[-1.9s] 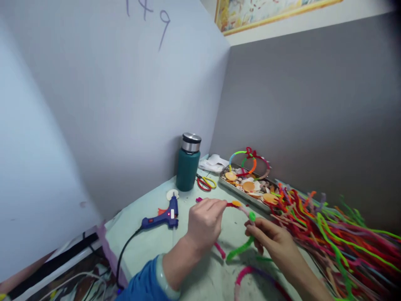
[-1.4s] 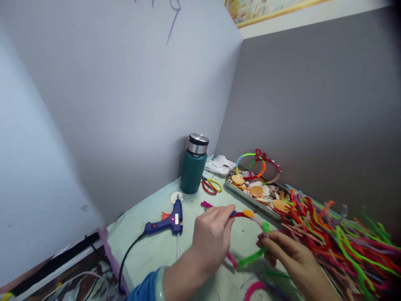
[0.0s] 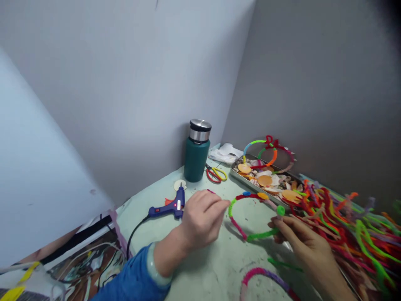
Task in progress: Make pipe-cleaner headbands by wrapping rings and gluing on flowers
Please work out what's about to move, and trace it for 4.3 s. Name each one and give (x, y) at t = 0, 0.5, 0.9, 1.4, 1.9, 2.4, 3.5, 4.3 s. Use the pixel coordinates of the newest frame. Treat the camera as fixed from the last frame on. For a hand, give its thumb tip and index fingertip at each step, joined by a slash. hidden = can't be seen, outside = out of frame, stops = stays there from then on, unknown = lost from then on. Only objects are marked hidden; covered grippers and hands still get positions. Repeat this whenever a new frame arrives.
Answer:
blue hot glue gun: (174, 207) (174, 206) (171, 206) (166, 205) (166, 205) (169, 203) (171, 208) (171, 208)
left hand: (222, 211)/(231, 205) (158, 212)/(161, 205) (153, 213)/(157, 206) (147, 208)/(152, 202) (144, 211)/(151, 205) (157, 208)/(162, 198) (251, 200)/(253, 191) (243, 198)/(243, 197)

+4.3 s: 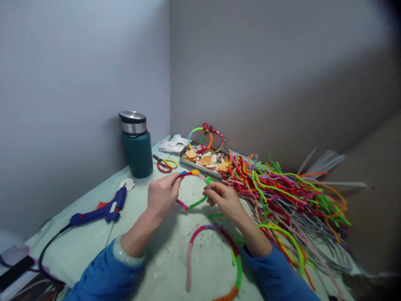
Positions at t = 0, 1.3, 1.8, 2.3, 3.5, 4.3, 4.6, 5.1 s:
multicolored headband with blue, orange and green decorations: (190, 173) (202, 132) stops
pink, purple, red, green and orange headband: (216, 228) (216, 228) (216, 228) (218, 229) (167, 207) stops
magenta pipe-cleaner flower: (161, 184) (161, 184) (161, 184) (161, 184) (161, 184) (176, 200) (173, 207) (171, 208)
left hand: (180, 178)/(182, 177) (73, 226)/(75, 213) (84, 228)/(87, 218) (128, 219)/(131, 208) (164, 206)/(169, 209) (165, 207)/(165, 201) (166, 210)/(169, 201) (165, 209)/(171, 209)
right hand: (207, 190)/(205, 193) (213, 145)/(215, 145) (215, 163)/(213, 162) (222, 227)/(223, 232) (173, 179)/(171, 182) (183, 199)/(177, 200) (178, 205)/(173, 206) (178, 212)/(170, 207)

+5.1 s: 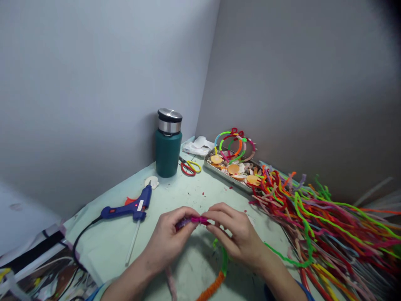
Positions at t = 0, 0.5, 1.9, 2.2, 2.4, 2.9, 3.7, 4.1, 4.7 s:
magenta pipe-cleaner flower: (199, 220) (194, 207) (122, 189) (146, 189) (150, 186) (186, 190) (192, 195) stops
blue hot glue gun: (135, 207) (135, 207) (150, 198) (170, 198) (188, 205) (230, 218) (226, 218) stops
left hand: (195, 222)/(201, 222) (187, 210)/(190, 214) (110, 195)/(115, 197) (136, 194)/(141, 198) (143, 187)/(146, 196) (182, 193)/(182, 196) (187, 199)/(189, 201) stops
right hand: (211, 229)/(202, 220) (206, 226)/(201, 215) (146, 235)/(145, 222) (154, 203)/(148, 194) (173, 214)/(166, 209) (217, 226)/(209, 223) (215, 227)/(208, 227) stops

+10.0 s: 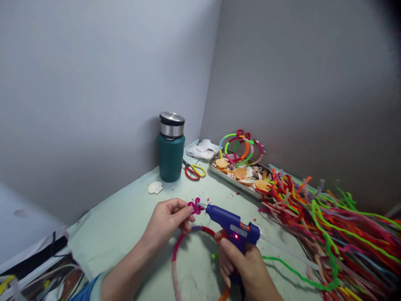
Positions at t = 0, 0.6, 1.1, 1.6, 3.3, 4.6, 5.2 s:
pink, purple, red, green and orange headband: (202, 228) (202, 228) (202, 228) (202, 228) (202, 228) (206, 229) (211, 226)
magenta pipe-cleaner flower: (196, 206) (194, 204) (195, 203) (195, 205) hidden (203, 214) (214, 222)
blue hot glue gun: (236, 229) (238, 232) (235, 231) (238, 230) (141, 207) stops
right hand: (220, 237)/(215, 237) (221, 239)/(216, 239) (220, 238)/(214, 238) (222, 236)/(216, 236) (143, 225)/(147, 212) (224, 236)/(221, 240) (228, 232)/(225, 237)

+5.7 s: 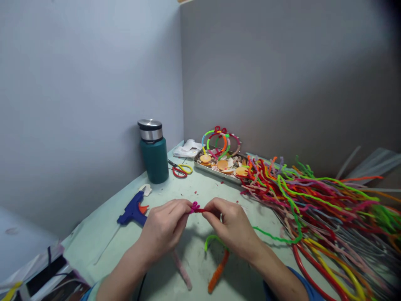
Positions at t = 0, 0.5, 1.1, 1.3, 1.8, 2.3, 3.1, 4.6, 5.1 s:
pink, purple, red, green and orange headband: (195, 211) (195, 211) (196, 209) (196, 209) (197, 205) (205, 224) hidden (257, 282) (248, 266)
magenta pipe-cleaner flower: (194, 207) (195, 209) (196, 208) (197, 209) (198, 205) (207, 221) outside (253, 265) (245, 253)
left hand: (185, 215)/(194, 213) (190, 214)/(198, 209) (188, 210)/(197, 209) (188, 211)/(198, 211) (188, 210)/(192, 208) (194, 222)/(198, 219) unknown
right hand: (206, 212)/(204, 216) (205, 211)/(203, 215) (204, 212)/(204, 216) (204, 212)/(203, 216) (214, 209)/(211, 207) (217, 227)/(211, 219) unknown

